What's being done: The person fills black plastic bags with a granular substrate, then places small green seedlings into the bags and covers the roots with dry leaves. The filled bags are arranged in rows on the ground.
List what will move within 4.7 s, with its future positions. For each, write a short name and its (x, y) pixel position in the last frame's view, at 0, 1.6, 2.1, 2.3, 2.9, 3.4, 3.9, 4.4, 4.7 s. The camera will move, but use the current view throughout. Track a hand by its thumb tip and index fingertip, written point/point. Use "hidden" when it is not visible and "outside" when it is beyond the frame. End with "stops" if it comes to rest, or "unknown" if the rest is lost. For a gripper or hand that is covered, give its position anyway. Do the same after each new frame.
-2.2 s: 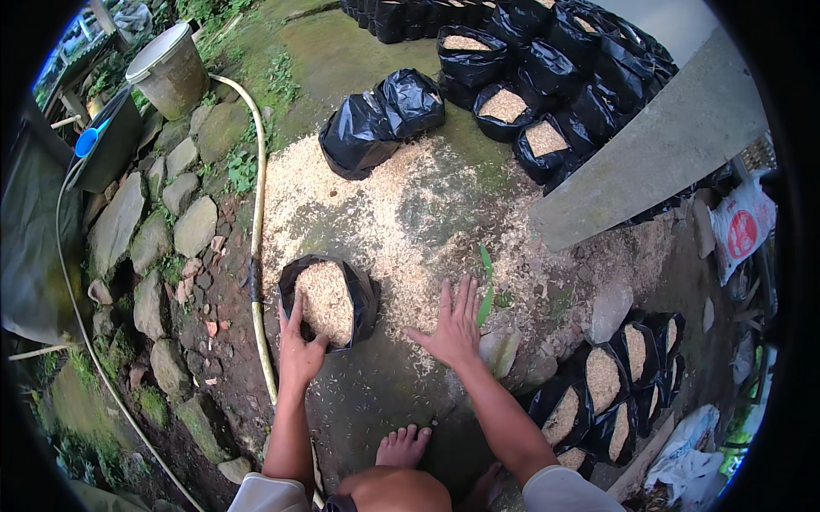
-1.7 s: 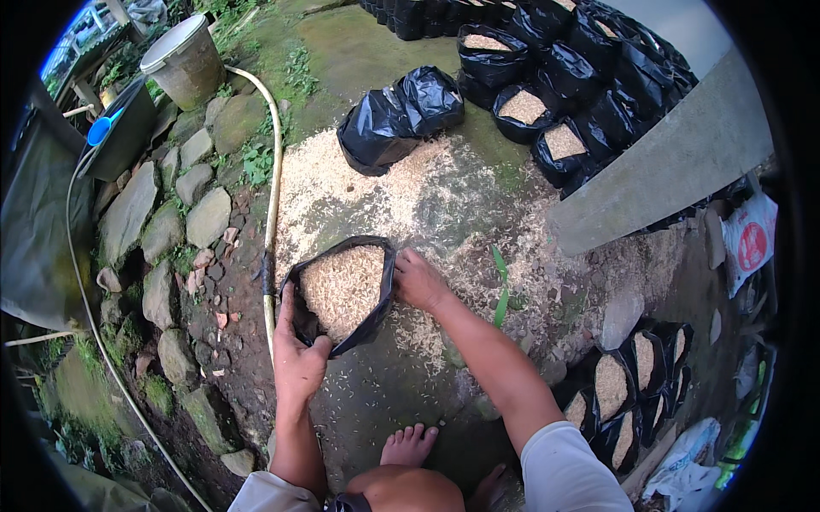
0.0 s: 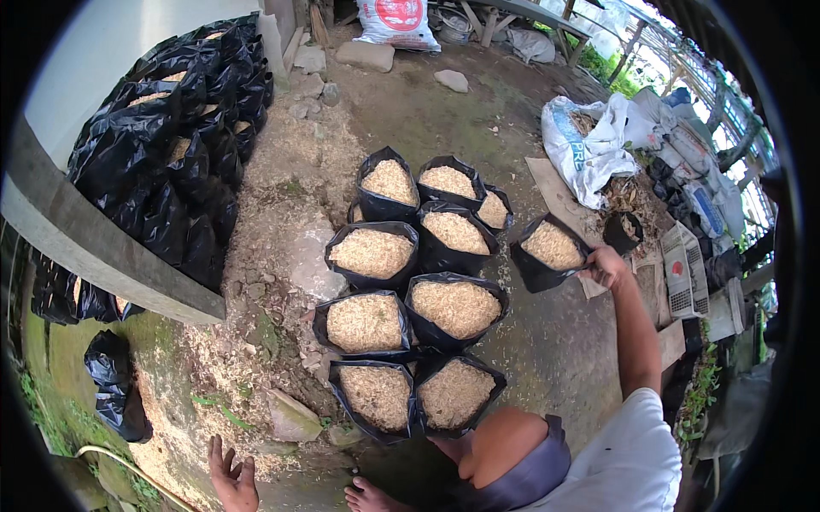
black plastic bag of substrate: (123, 410) (130, 410) (127, 406) (138, 403) (171, 447) (187, 463) stops
black plastic bag of substrate: (109, 360) (109, 360) (109, 360) (109, 360) (109, 360) (109, 360) (115, 361) (140, 379) (145, 371)
left hand: (249, 462)/(217, 437) (126, 416)/(134, 409) (121, 393)/(123, 401) (120, 390)/(123, 381) (186, 476)/(167, 456) (145, 460)/(146, 451) (108, 367)/(117, 365) (115, 365)/(115, 357) (136, 383)/(130, 373)
right hand: (583, 259)/(570, 245) (165, 440)/(129, 406) (156, 431)/(141, 391) (158, 393)/(166, 382) (165, 417)/(171, 407) (138, 392)/(104, 352) (144, 383)/(119, 359) (145, 380)/(153, 350) (141, 359)/(140, 335)

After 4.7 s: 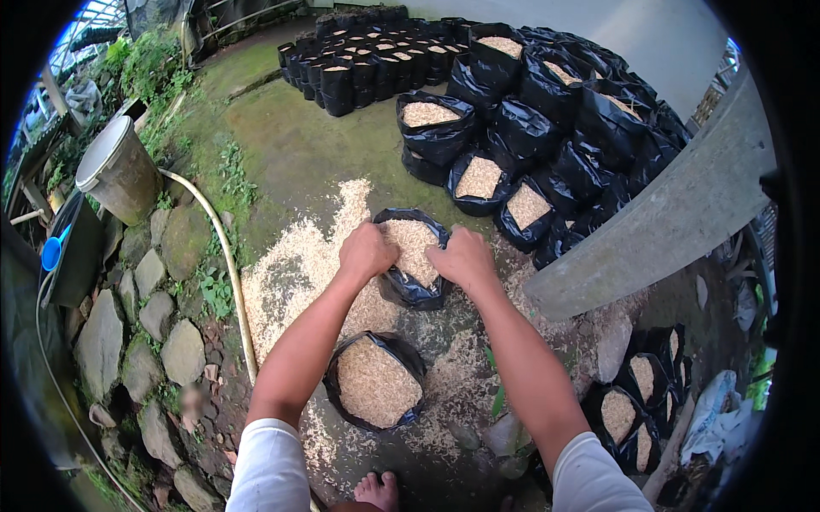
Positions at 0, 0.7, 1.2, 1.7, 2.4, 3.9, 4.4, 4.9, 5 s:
black plastic bag of substrate: (413, 256) (454, 247) (464, 246) stops
left hand: (386, 250)/(381, 231) (299, 336)/(249, 332) (288, 309)/(242, 304) (306, 266)/(285, 239) (338, 260)/(317, 249) (345, 447)/(348, 433) (354, 314)/(316, 294) (285, 280)/(259, 271) (320, 307)/(297, 285)
right hand: (441, 251)/(456, 233) (470, 228)/(474, 212) (367, 302)/(377, 276) (341, 187)/(359, 176) (353, 306)/(333, 260) (342, 286)/(363, 261) (324, 280)/(329, 260) (328, 276)/(325, 251) (336, 315)/(326, 280)

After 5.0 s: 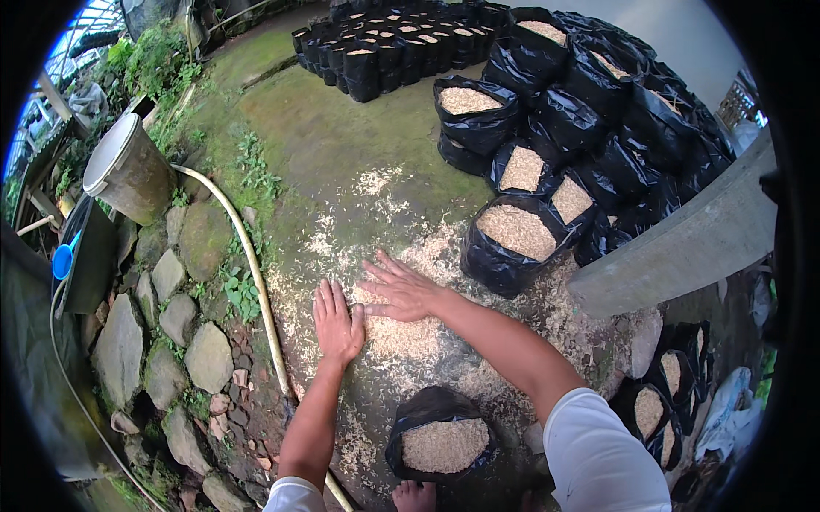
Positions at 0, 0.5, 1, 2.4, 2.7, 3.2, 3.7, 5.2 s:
black plastic bag of substrate: (442, 436) (442, 436) (423, 408) (432, 427) (432, 427) (419, 431) (378, 347) (583, 440)
black plastic bag of substrate: (511, 242) (511, 242) (511, 242) (511, 242) (511, 242) (511, 242) (511, 242) (676, 388)
left hand: (356, 306)/(330, 283) (417, 438)/(432, 406) (395, 429)/(361, 387) (375, 340)/(351, 302) (390, 360)/(367, 331) (383, 447)/(385, 408) (393, 378)/(348, 337) (551, 464)/(573, 400)
right hand: (375, 315)/(362, 277) (386, 326)/(368, 309) (397, 356)/(388, 334) (390, 315)/(390, 269) (388, 351)/(366, 298) (392, 378)/(386, 367) (450, 393)/(444, 379) (702, 407)/(693, 382)

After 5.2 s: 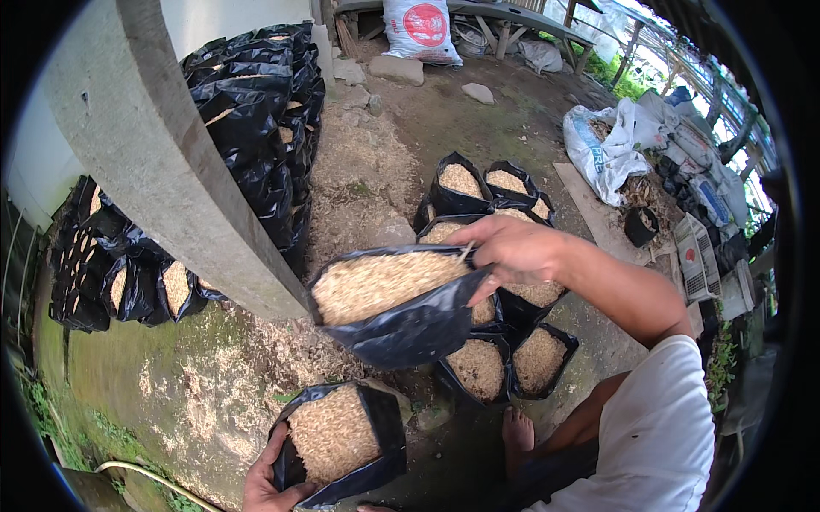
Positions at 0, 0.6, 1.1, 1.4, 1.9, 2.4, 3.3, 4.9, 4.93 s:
black plastic bag of substrate: (337, 440) (516, 286) stops
black plastic bag of substrate: (397, 302) (501, 208) stops
black plastic bag of substrate: (240, 134) (240, 134) (240, 134) (240, 134) (240, 134) (209, 107) (584, 164) hidden hidden
black plastic bag of substrate: hidden (247, 89) (247, 89) (247, 89) (247, 89) (247, 89) (247, 89) (301, 21) (332, 16)
left hand: (313, 484)/(292, 425) (508, 309)/(480, 262) (146, 322)/(117, 311) (127, 299)/(108, 298) (169, 303)/(151, 278) (285, 506)/(257, 491) (430, 503)/(408, 483) (154, 233)/(162, 224) (148, 235)/(156, 226)
right hand: (473, 265)/(438, 255) (530, 229)/(530, 222) (585, 234)/(583, 221) (611, 248)/(613, 241) (309, 171)/(294, 93) (273, 118)/(269, 106) (597, 200)/(612, 200) (399, 36)/(369, 37) (430, 39)/(398, 39)

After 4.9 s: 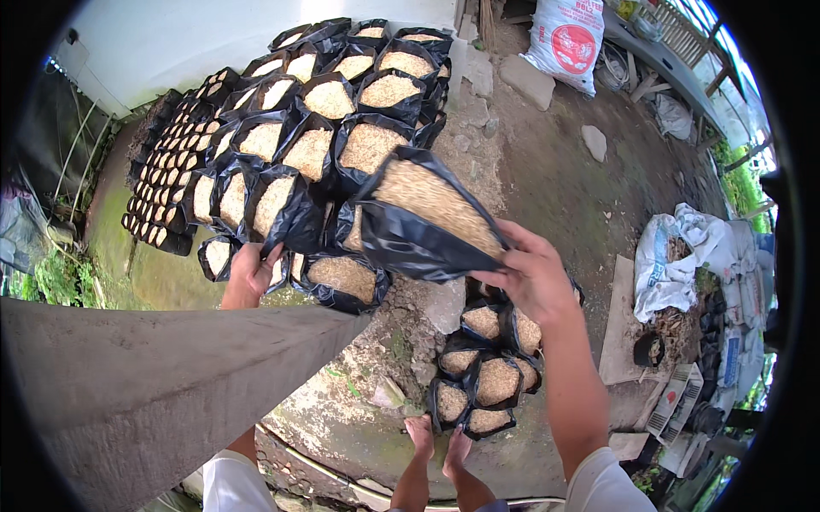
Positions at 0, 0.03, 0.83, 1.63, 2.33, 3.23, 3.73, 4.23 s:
black plastic bag of substrate: (427, 218) (455, 226) (583, 401) (540, 366) (549, 372) stops
black plastic bag of substrate: (283, 209) (282, 207) (394, 477) (525, 402) (529, 408) stops
pair of black plastic bags of substrate: (220, 200) (220, 200) (220, 200) (220, 200) (220, 200) (220, 200) (218, 195) (242, 401)
left hand: (264, 246)/(270, 235) (258, 248)/(265, 236) (370, 493)/(359, 469) (506, 427)/(500, 409) (519, 438)/(511, 442) (218, 222)/(193, 227) (189, 216)/(187, 215) (233, 421)/(222, 407)
right hand: (501, 257)/(484, 219) (522, 269)/(507, 231) (587, 430)/(592, 413) (549, 368)/(547, 358) (554, 384)/(561, 382) (371, 277)/(395, 244) (493, 413)/(498, 404) (534, 467)/(536, 458)

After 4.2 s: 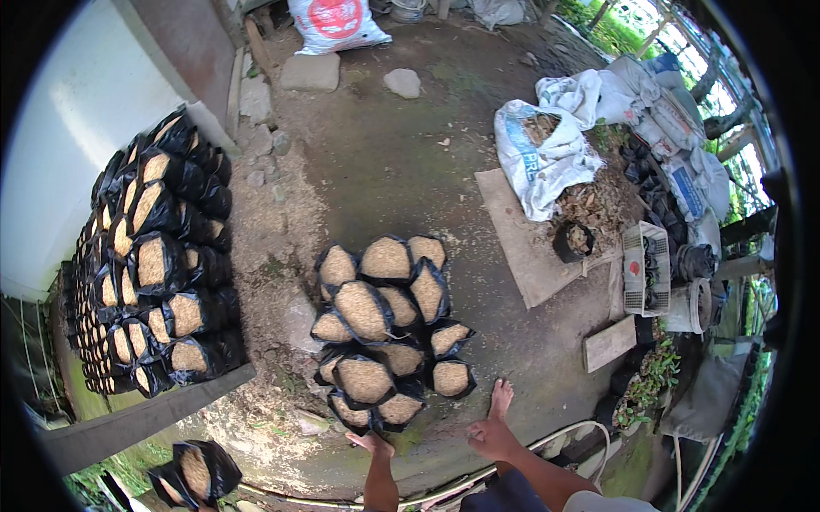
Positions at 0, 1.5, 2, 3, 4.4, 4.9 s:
pair of black plastic bags of substrate: (192, 475) (475, 272) stops
left hand: (209, 494)/(196, 486) (469, 293)/(462, 276) (513, 331)/(509, 328) (549, 326)/(548, 325) (544, 309)/(535, 318) (546, 232)/(532, 227)
right hand: (468, 442)/(471, 430) (625, 405)/(623, 405) (628, 331)/(627, 331) (588, 302)/(588, 301) (589, 290)/(587, 281) (618, 293)/(611, 294)

